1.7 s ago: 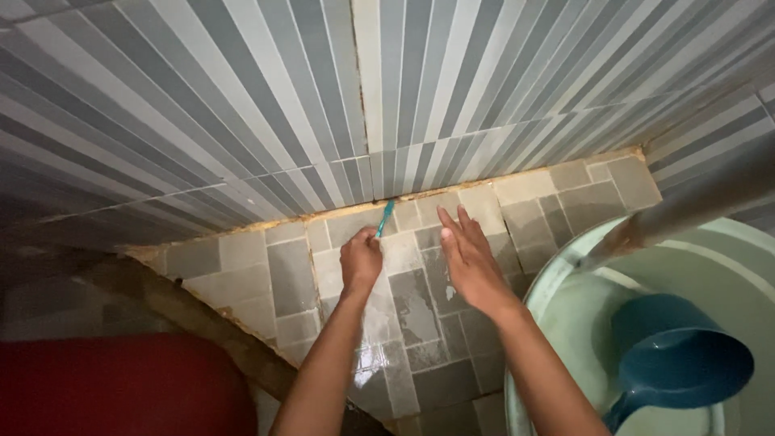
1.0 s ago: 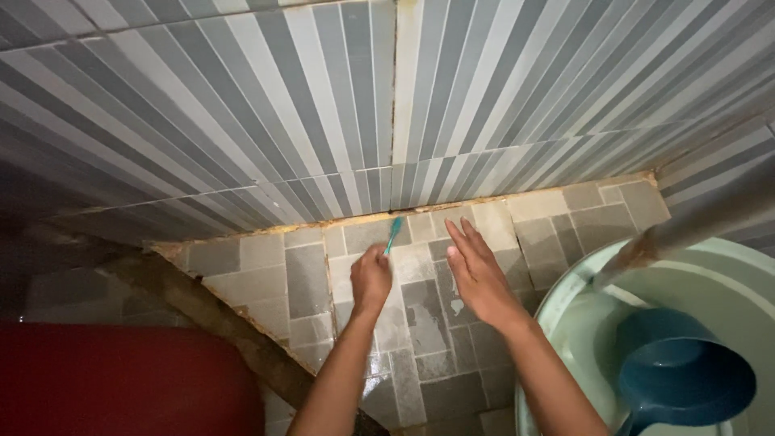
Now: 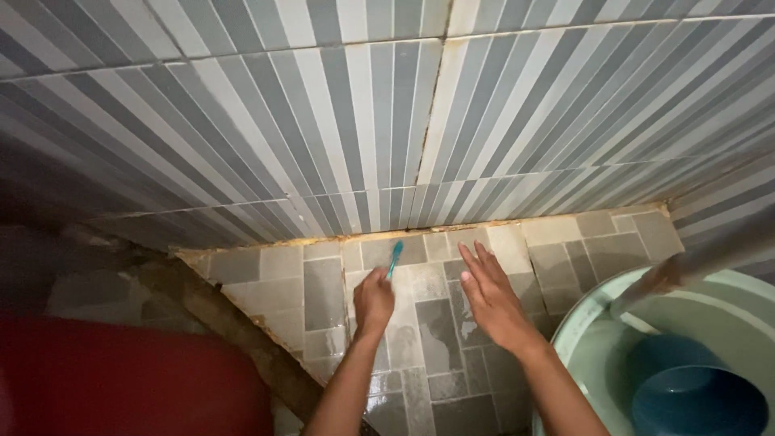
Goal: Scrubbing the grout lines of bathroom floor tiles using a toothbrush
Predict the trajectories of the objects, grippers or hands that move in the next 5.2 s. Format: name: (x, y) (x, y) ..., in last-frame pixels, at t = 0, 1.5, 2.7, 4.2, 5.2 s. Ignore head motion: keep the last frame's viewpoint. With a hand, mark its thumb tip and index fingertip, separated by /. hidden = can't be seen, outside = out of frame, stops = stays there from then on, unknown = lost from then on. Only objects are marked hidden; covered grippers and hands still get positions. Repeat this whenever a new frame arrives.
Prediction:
teal toothbrush: (394, 262) (378, 270) (375, 258) (352, 265) (346, 277)
left hand: (381, 283)/(390, 275) (367, 289)/(376, 282) (365, 277)/(373, 272) (345, 290)/(350, 287) (341, 303)/(348, 298)
right hand: (464, 275)/(459, 244) (420, 260)/(424, 242) (412, 285)/(414, 261) (419, 284)/(420, 259) (419, 283)/(422, 258)

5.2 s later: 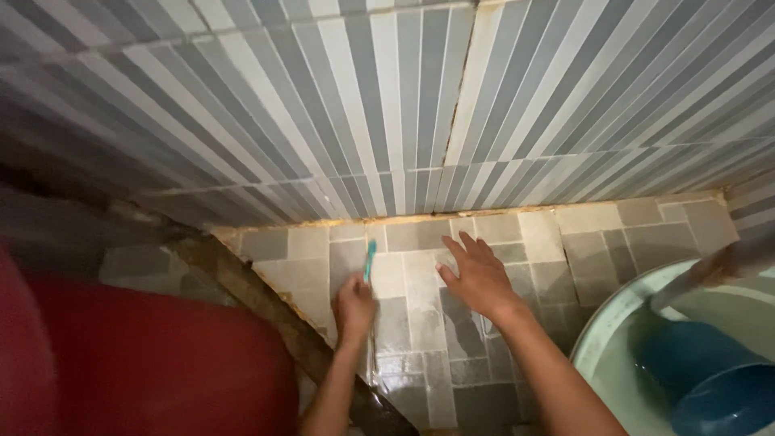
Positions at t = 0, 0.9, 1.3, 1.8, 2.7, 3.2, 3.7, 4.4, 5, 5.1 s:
teal toothbrush: (369, 260) (390, 277) (396, 254) (424, 256) (439, 328) (449, 322) (458, 309) (465, 322) (472, 330) (471, 318)
left hand: (364, 286)/(371, 281) (376, 297)/(385, 294) (383, 275)/(394, 272) (410, 273)/(418, 268) (419, 346)/(429, 337) (433, 333)/(442, 333) (443, 321)/(452, 319) (446, 334)/(456, 333) (451, 347)/(460, 347) (452, 334)/(458, 340)
right hand: (443, 268)/(446, 243) (445, 264)/(449, 236) (455, 259)/(461, 235) (469, 257)/(474, 235) (493, 275)/(493, 249) (506, 279)/(500, 255) (512, 272)/(502, 253) (506, 276)/(499, 255) stops

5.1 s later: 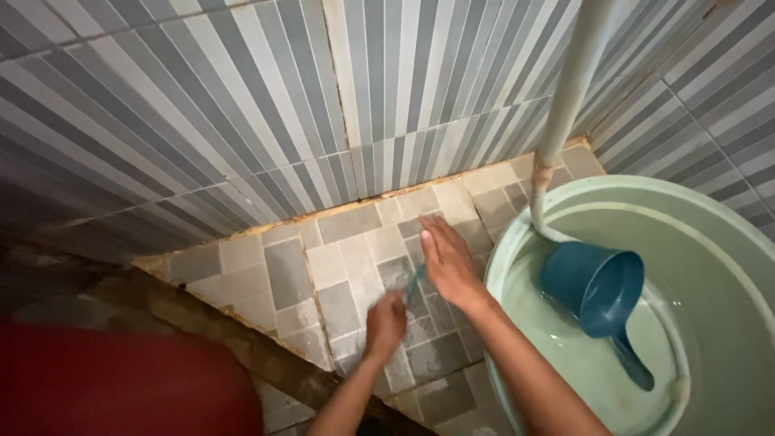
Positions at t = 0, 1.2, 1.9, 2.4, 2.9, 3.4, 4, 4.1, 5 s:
teal toothbrush: (412, 286) (416, 295) (413, 327) (410, 326) (379, 333) (381, 341) (374, 351) (381, 370) (342, 346)
left hand: (397, 304)/(404, 309) (400, 312)/(410, 309) (395, 344)/(405, 345) (396, 351)/(407, 338) (365, 357)/(376, 347) (364, 358)/(376, 354) (359, 371)/(368, 364) (368, 389)/(375, 378) (334, 374)/(341, 360)
right hand: (425, 236)/(421, 219) (429, 234)/(424, 215) (454, 344)/(447, 312) (461, 337)/(452, 309) (448, 332)/(438, 306) (443, 348)/(434, 318) (423, 360)/(414, 329) (420, 360)/(413, 327) (407, 356)/(404, 328)

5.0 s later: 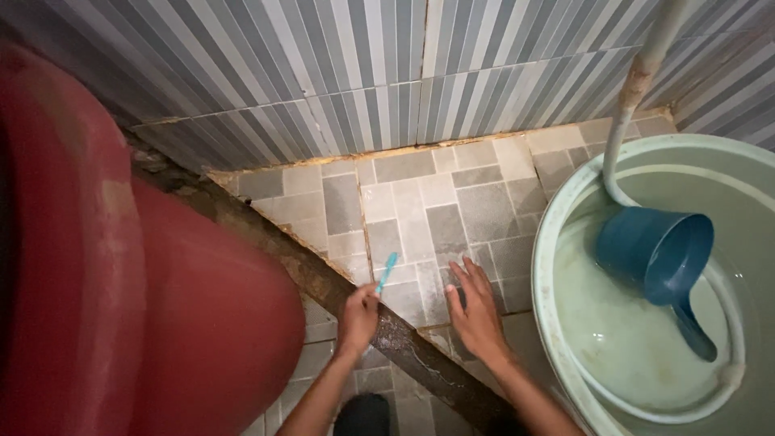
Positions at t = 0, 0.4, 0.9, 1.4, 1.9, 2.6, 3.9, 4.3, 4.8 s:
teal toothbrush: (385, 276) (388, 291) (382, 297) (376, 304) (378, 303) (393, 291) (396, 302) (391, 272) (381, 286)
left hand: (376, 299)/(382, 289) (376, 311)/(383, 304) (372, 317)/(378, 308) (366, 325)/(372, 318) (369, 325)/(374, 316) (381, 311)/(387, 302) (385, 319)/(391, 314) (380, 295)/(384, 286) (369, 305)/(378, 305)

